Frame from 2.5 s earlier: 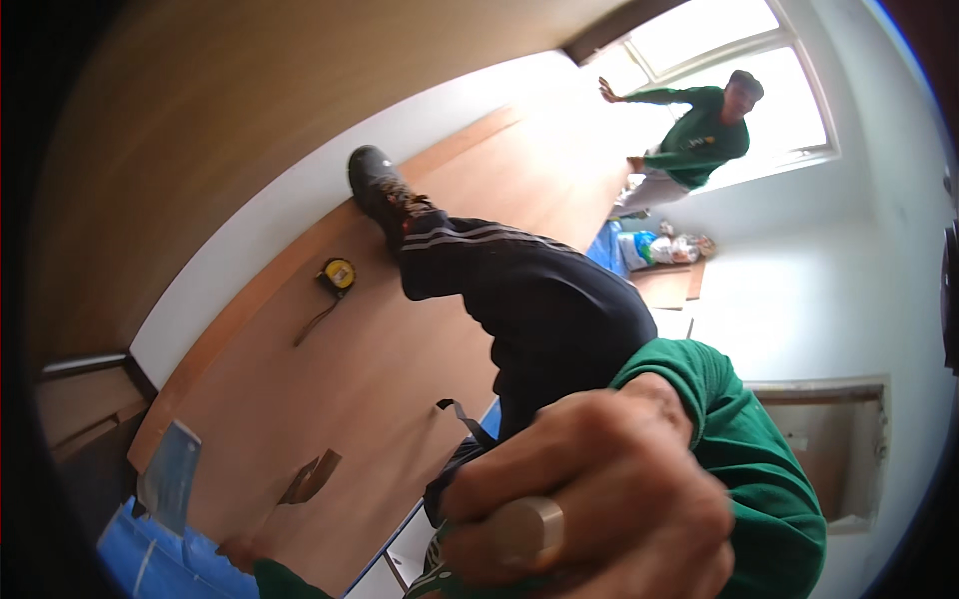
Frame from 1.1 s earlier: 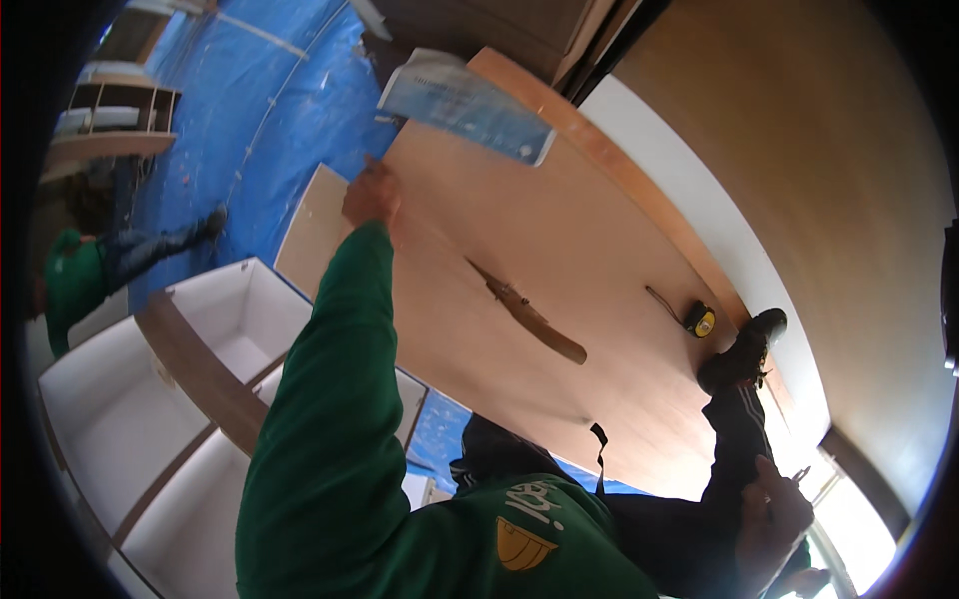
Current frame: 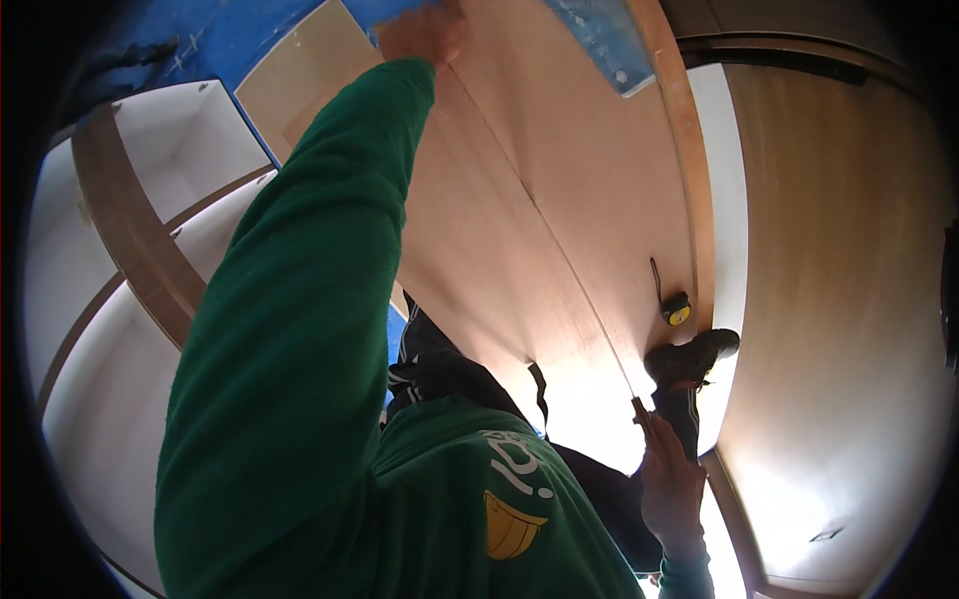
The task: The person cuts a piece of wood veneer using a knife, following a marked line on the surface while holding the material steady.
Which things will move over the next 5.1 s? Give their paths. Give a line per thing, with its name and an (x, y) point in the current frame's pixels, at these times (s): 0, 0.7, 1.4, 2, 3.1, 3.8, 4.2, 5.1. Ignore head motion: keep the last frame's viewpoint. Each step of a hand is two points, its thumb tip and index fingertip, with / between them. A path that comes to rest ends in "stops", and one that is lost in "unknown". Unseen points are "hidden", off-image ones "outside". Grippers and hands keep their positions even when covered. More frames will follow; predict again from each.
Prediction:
wooden-handled saw knife: (640, 409) (627, 393) (624, 381) (581, 285) (569, 269) (573, 273) (626, 383) (639, 424)
right hand: (647, 439)/(647, 409) (632, 424)/(632, 394) (629, 414)/(630, 384) (592, 341)/(596, 315) (572, 309)/(580, 285) (583, 328)/(586, 299) (627, 421)/(627, 390) (635, 453)/(635, 412)

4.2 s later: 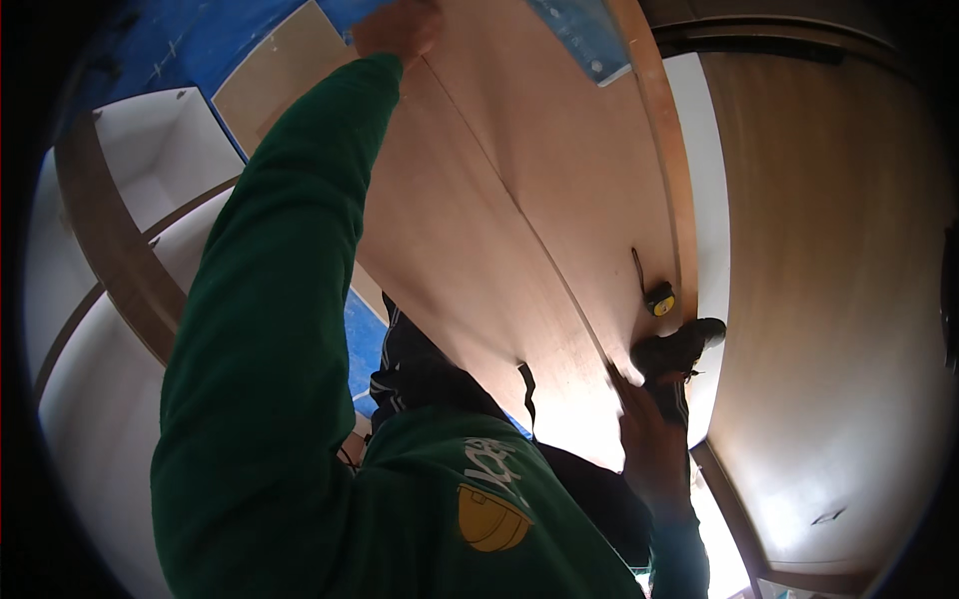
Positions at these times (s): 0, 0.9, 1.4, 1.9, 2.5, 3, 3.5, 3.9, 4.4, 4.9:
wooden-handled saw knife: (614, 374) (630, 416) (602, 355) (532, 225) (540, 244) (631, 420) (615, 377) (537, 243) (629, 413) (602, 368)
cigarette: hidden hidden hidden (535, 223) hidden hidden hidden (543, 243) hidden hidden
right hand: (618, 414)/(616, 382) (628, 446)/(626, 403) (607, 396)/(607, 362) (542, 269)/(549, 247) (556, 300)/(562, 274) (633, 452)/(625, 418) (612, 412)/(616, 382) (551, 288)/(559, 266) (622, 429)/(622, 392) (606, 413)/(608, 384)

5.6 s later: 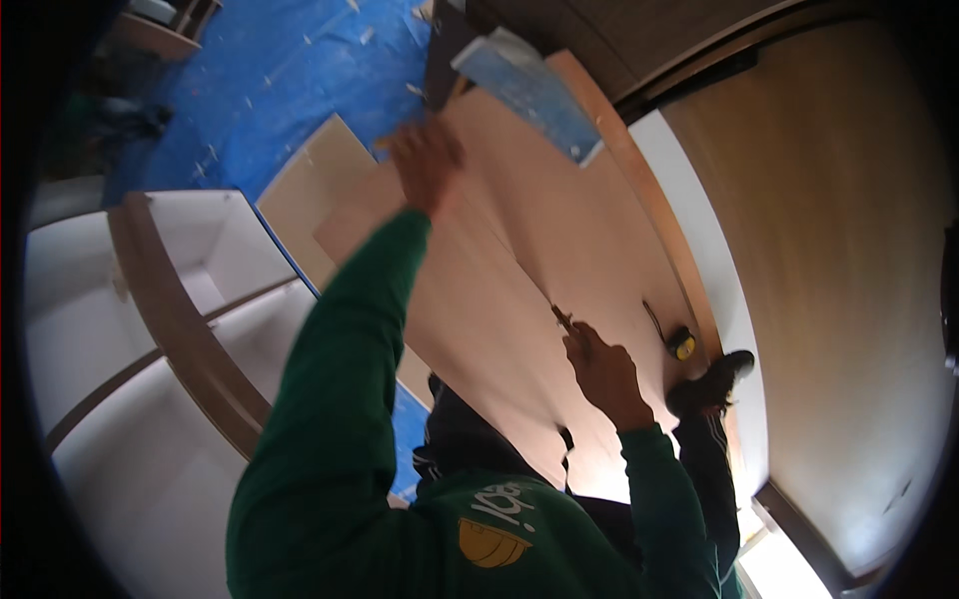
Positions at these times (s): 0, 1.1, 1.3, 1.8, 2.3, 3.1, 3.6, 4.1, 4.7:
wooden-handled saw knife: (562, 316) (549, 295) (553, 298) (559, 300) (555, 300) (556, 310) (616, 380) (553, 305) (597, 362)
left hand: (458, 144)/(431, 118) (514, 233)/(482, 160) (516, 237)/(489, 172) (514, 239)/(496, 177) (508, 239)/(490, 177) (524, 153)/(478, 120) stops
right hand: (568, 346)/(576, 330) (554, 313)/(570, 321) (558, 310)/(576, 314) (566, 311)/(581, 312) (560, 309)/(576, 319) (563, 325)/(574, 336) (627, 407)/(627, 393) (564, 333)/(569, 323) (609, 389)/(610, 371)

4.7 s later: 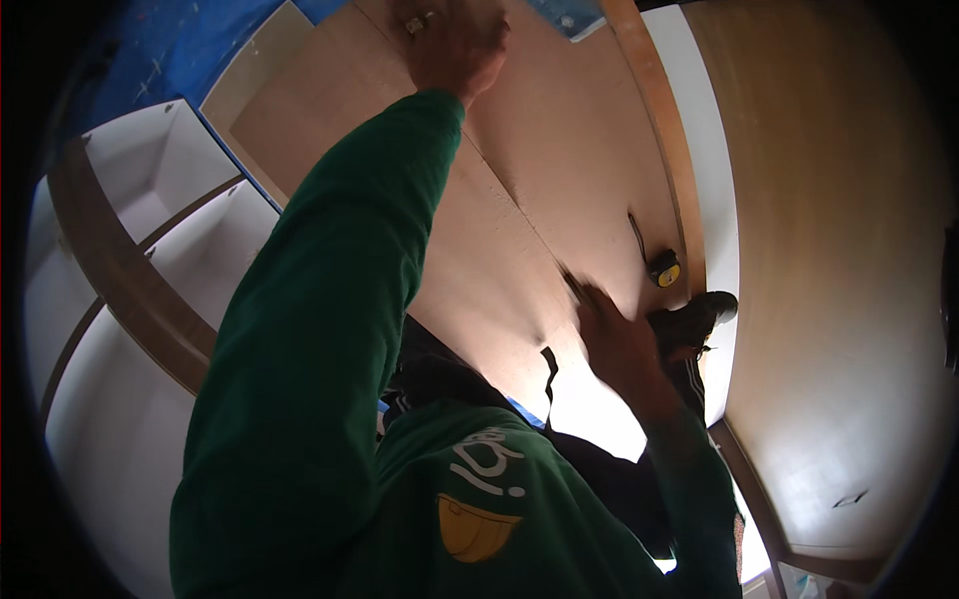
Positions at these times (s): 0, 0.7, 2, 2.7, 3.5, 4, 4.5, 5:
wooden-handled saw knife: (571, 282) (577, 291) (642, 395) (640, 391) (574, 285) (649, 419) (608, 337) (537, 227)
right hand: (583, 318)/(585, 295) (586, 327)/(587, 301) (638, 404)/(634, 374) (633, 398)/(631, 369) (586, 322)/(590, 302) (658, 444)/(657, 417) (613, 371)/(609, 351) (553, 270)/(556, 253)

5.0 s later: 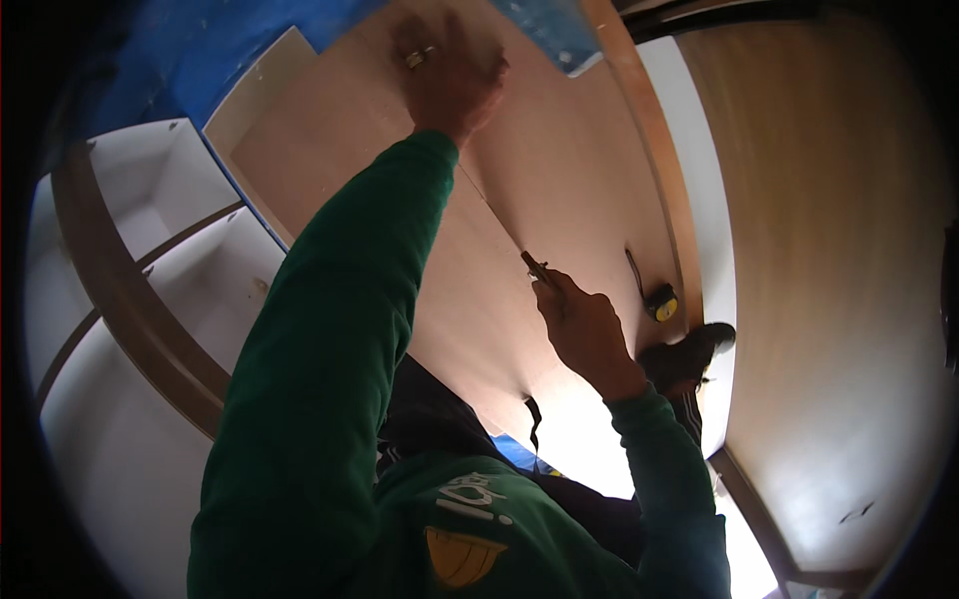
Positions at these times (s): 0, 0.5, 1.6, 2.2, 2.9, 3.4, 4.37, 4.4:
wooden-handled saw knife: (533, 265) (644, 429) (592, 348) (543, 280) (539, 275) (588, 355) (583, 342) (603, 369)
right hand: (549, 309)/(552, 291) (637, 440)/(634, 414) (605, 389)/(602, 370) (558, 326)/(559, 313) (554, 317)/(559, 308) (602, 387)/(603, 366) (590, 378)/(590, 362) (609, 404)/(607, 386)

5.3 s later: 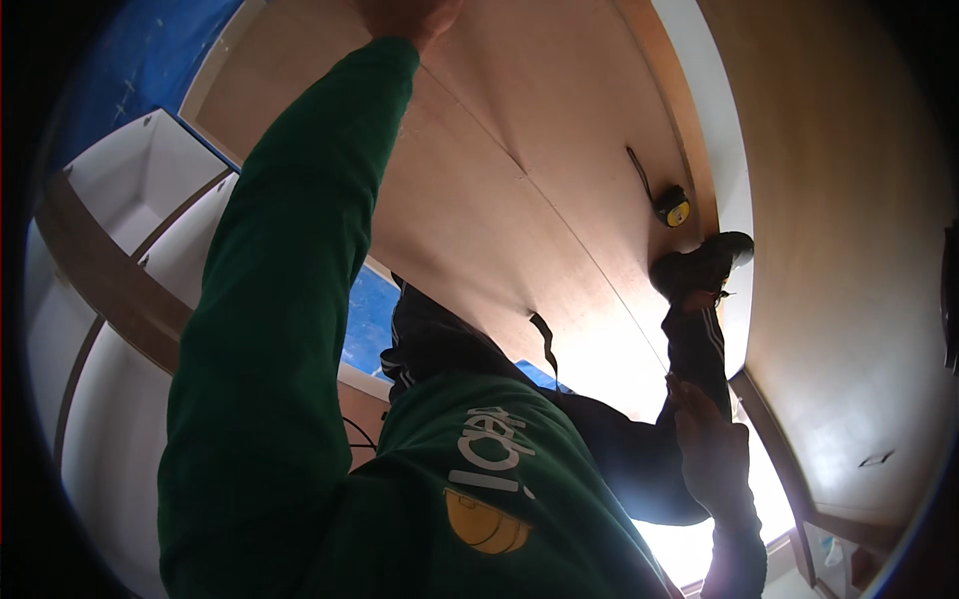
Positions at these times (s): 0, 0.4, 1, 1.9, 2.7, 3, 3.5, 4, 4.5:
wooden-handled saw knife: (671, 382) (552, 210) (533, 183) (626, 308) (544, 194) (543, 190) (550, 187) stops
left hand: outside outside outside outside outside (441, 137)/(442, 79) (413, 104)/(410, 48) (472, 115)/(465, 63) (465, 115)/(469, 60)
right hand: (673, 386)/(669, 359) (568, 258)/(572, 238) (550, 226)/(560, 212) (635, 343)/(632, 321) (547, 222)/(565, 230) (550, 212)/(561, 222) (551, 199)/(564, 203) (558, 195)/(575, 208) (562, 192)/(576, 213)

